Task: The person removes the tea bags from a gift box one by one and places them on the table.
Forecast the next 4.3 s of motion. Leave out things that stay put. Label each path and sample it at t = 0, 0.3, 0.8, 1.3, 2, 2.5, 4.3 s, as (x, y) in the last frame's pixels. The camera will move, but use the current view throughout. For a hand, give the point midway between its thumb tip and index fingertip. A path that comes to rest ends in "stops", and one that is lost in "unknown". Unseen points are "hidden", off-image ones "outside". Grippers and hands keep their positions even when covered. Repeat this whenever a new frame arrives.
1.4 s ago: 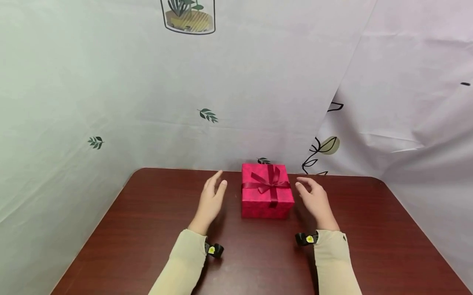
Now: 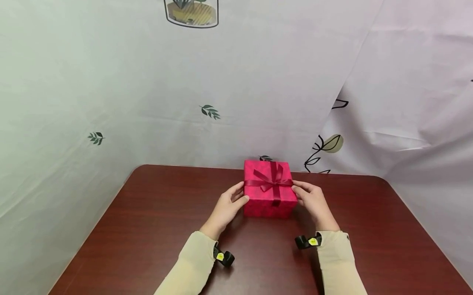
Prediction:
pink gift box lid with ribbon bow: (270, 182) (270, 181) (271, 177) (275, 174) (290, 178) (311, 176) (321, 200)
left hand: (243, 191) (243, 190) (244, 187) (246, 186) (262, 192) (285, 190) (308, 212)
right hand: (291, 184) (292, 183) (294, 180) (299, 178) (316, 180) (338, 179) (345, 201)

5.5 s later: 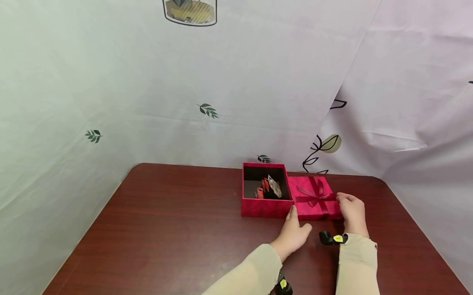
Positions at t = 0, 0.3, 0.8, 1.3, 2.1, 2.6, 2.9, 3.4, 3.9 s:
left hand: (302, 216) (304, 220) (287, 209) (262, 185) (267, 181) (267, 191) (266, 191) (268, 191) (264, 179)
right hand: (339, 196) (337, 188) (315, 175) (286, 180) (283, 184) stops

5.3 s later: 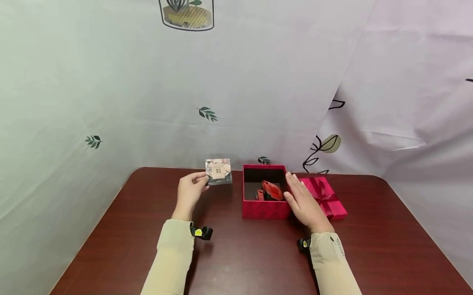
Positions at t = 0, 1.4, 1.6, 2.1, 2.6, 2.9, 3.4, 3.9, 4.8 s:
beige and black tea bag: (219, 171) (180, 189) (179, 191) stops
left hand: (202, 176) (161, 192) (159, 193) (158, 193) (159, 192) (163, 187) (181, 179) (205, 179) (251, 178)

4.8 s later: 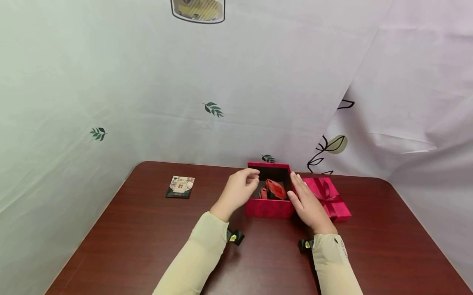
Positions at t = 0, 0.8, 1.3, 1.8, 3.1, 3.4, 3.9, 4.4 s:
red and black tea bag: (276, 190) (276, 190) (278, 190) (279, 189) (276, 176) (270, 172) (249, 169) (225, 171)
left hand: (256, 177) (270, 181) (268, 187) (272, 194) (264, 176) (254, 174) (231, 174) (207, 174)

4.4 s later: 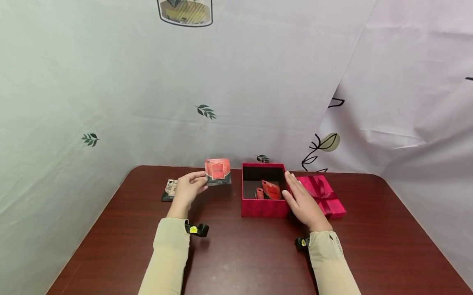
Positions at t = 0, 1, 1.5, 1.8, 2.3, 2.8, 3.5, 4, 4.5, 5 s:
red and black tea bag: (218, 172) (201, 187) (199, 189) stops
left hand: (201, 176) (184, 191) (181, 193) (181, 193) (180, 192) (190, 184) (224, 180) (247, 177) (259, 178) (261, 189)

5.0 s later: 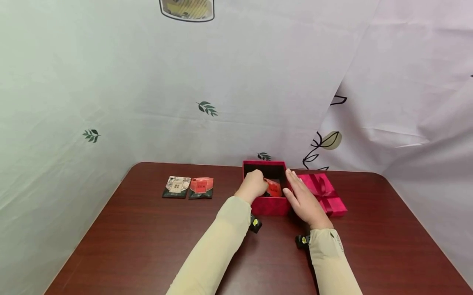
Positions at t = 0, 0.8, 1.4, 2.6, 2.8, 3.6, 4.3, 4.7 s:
red and black tea bag: (273, 188) (274, 186) (274, 184) (260, 171) (253, 169) (223, 167) (223, 181) (224, 186)
left hand: (262, 187) (269, 191) (268, 186) (246, 171) (238, 171) (206, 171) (207, 181) (209, 187)

